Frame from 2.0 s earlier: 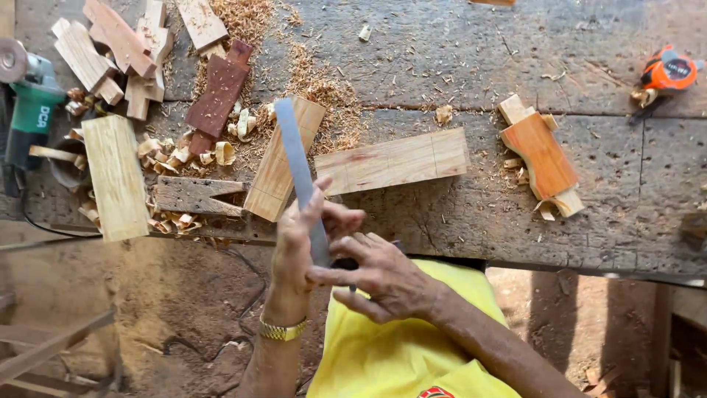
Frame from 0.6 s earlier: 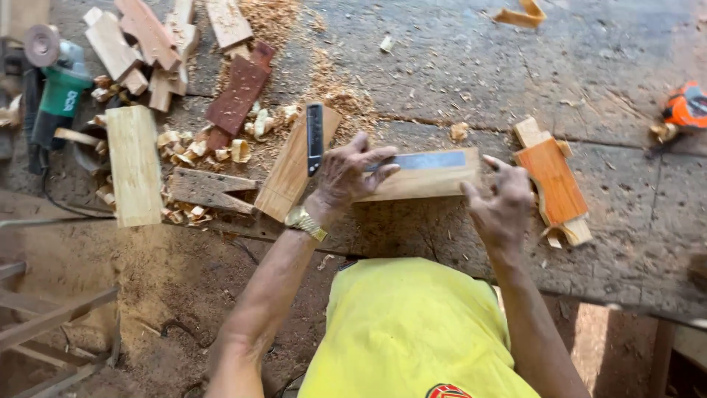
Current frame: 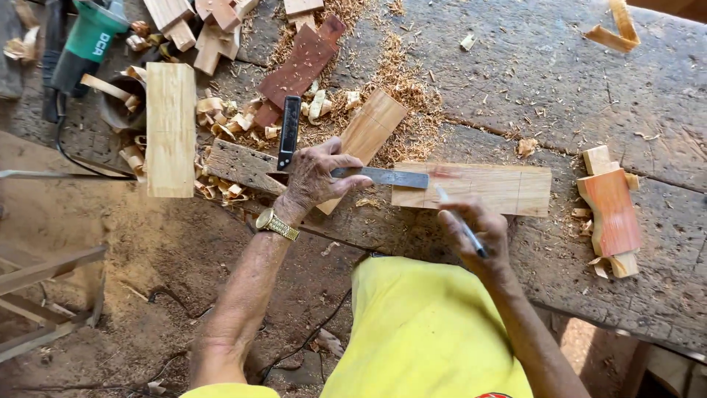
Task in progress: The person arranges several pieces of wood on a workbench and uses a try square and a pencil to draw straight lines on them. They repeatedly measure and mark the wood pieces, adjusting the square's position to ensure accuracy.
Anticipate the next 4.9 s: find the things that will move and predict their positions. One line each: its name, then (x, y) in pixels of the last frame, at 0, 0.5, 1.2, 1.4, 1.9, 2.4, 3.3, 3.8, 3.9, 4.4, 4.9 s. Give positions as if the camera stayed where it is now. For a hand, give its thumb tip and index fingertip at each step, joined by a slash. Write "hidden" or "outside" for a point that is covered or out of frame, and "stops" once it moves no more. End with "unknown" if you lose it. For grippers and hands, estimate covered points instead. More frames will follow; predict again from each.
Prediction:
steel try square with black handle: (337, 174) (339, 172) (337, 179) (334, 178) (333, 179) (335, 179) (415, 175) (392, 162) stops
slim silver and black pencil: (462, 223) (446, 229) (424, 230) (422, 225) (422, 215) (428, 210) (386, 222) (364, 229) stops
left hand: (368, 178)/(361, 166) (368, 177)/(361, 165) (367, 184)/(357, 173) (363, 183)/(355, 173) (360, 183)/(351, 172) (361, 181)/(351, 171) (413, 237)/(414, 239) (390, 211)/(388, 216) stops
right hand: (442, 221)/(443, 209) (428, 214)/(429, 208) (411, 214)/(416, 214) (407, 210)/(415, 211) (405, 202)/(413, 203) (410, 199)/(414, 198) (417, 248)/(409, 215) (415, 227)/(410, 211) (416, 227)/(413, 209) (413, 227)/(414, 216) (411, 227)/(415, 218)

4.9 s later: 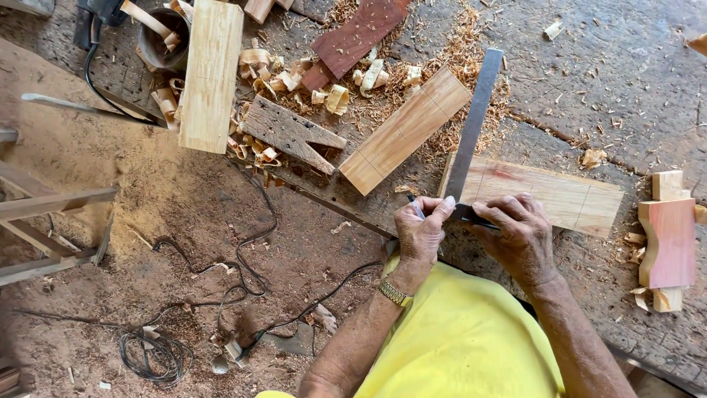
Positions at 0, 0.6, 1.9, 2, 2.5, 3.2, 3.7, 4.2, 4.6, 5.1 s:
steel try square with black handle: (465, 149) (465, 147) (465, 150) (465, 150) (509, 194) (635, 257) (648, 232) (565, 211) (555, 210) (563, 194)
slim silver and black pencil: (420, 213) (418, 212) (440, 191) (433, 213) (406, 159) (369, 84) hidden hidden hidden (549, 250)
pale wood block with reddish streak and pencil lines: (531, 195) (531, 195) (531, 195) (531, 195) (531, 195) (392, 117) (360, 113) stops
left hand: (453, 197)/(446, 203) (450, 196)/(444, 202) (451, 180)/(450, 179) (443, 200)/(444, 200) (454, 219)/(440, 205) (383, 102)/(429, 126) (467, 194)/(489, 124) (533, 243)/(538, 170) (494, 260)/(526, 224) (508, 235)/(541, 228)
right hand: (469, 220)/(476, 213) (473, 220)/(472, 198) (478, 227)/(458, 176) (478, 227)/(457, 176) (520, 241)/(514, 231) (564, 297)/(595, 287) (678, 288)/(678, 265) (571, 252)/(590, 242) (542, 245)/(533, 241) (546, 234)/(539, 234)

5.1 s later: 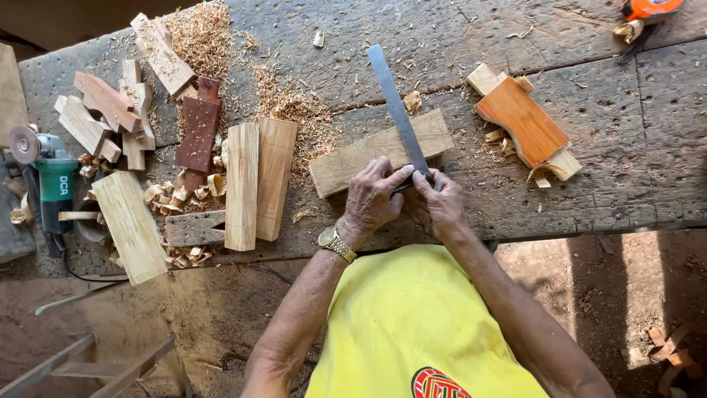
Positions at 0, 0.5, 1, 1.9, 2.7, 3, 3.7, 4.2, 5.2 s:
steel try square with black handle: (405, 133) (402, 122) (402, 119) (402, 117) (397, 119) (399, 123) (395, 123) (386, 148) (339, 168)
slim silver and black pencil: (432, 181) (436, 183) (437, 182) (435, 181) (447, 169) (454, 162) (428, 148) (395, 180) (342, 231)
left hand: (397, 192)/(410, 170) (400, 182)/(415, 141) (398, 183)/(415, 142) (397, 182)/(415, 142) (396, 183)/(410, 150) (396, 186)/(410, 154) (399, 186)/(406, 152) (383, 187)/(383, 177) (355, 211)/(357, 214)
right hand: (416, 172)/(417, 174) (414, 169)/(415, 174) (415, 167)/(413, 170) (416, 166)/(414, 169) (416, 176)/(426, 179) (478, 142)/(438, 134) (418, 138)/(407, 133) (445, 187)/(429, 177) (392, 214)/(366, 198)

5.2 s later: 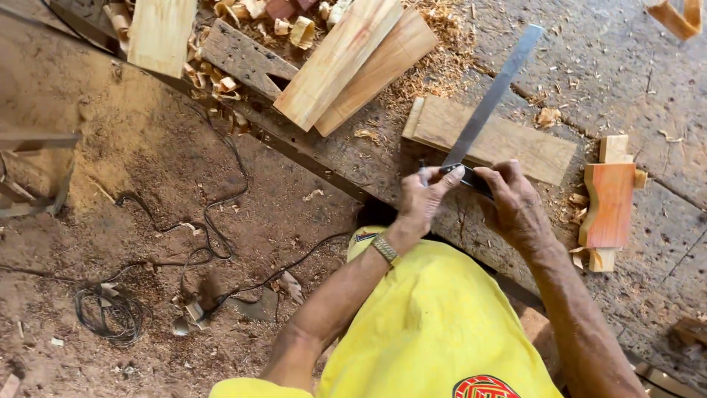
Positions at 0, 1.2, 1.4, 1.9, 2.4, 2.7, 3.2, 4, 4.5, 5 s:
steel try square with black handle: (477, 122) (461, 107) (464, 107) (469, 106) (469, 107) (470, 107) (470, 106) (541, 156) (541, 144) (539, 143)
slim silver and black pencil: (424, 178) (426, 169) (429, 173) (400, 182) (434, 143) (442, 131) (420, 183) (419, 130) stops
left hand: (460, 172)/(447, 173) (451, 153)/(451, 158) (452, 153)/(451, 158) (406, 148)/(413, 157) (441, 128)/(449, 132) (455, 111)/(460, 113) (433, 173)/(433, 177) (444, 129)/(442, 115) (448, 125)/(441, 119) (444, 121)/(440, 119)
right hand: (481, 198)/(477, 168) (476, 171)/(480, 154) (472, 171)/(463, 132) (474, 176)/(455, 139) (478, 177)/(454, 141) (477, 178)/(457, 141) (482, 179)/(457, 142) (583, 184)/(608, 165) (580, 165)/(606, 148) (574, 162)/(601, 147)

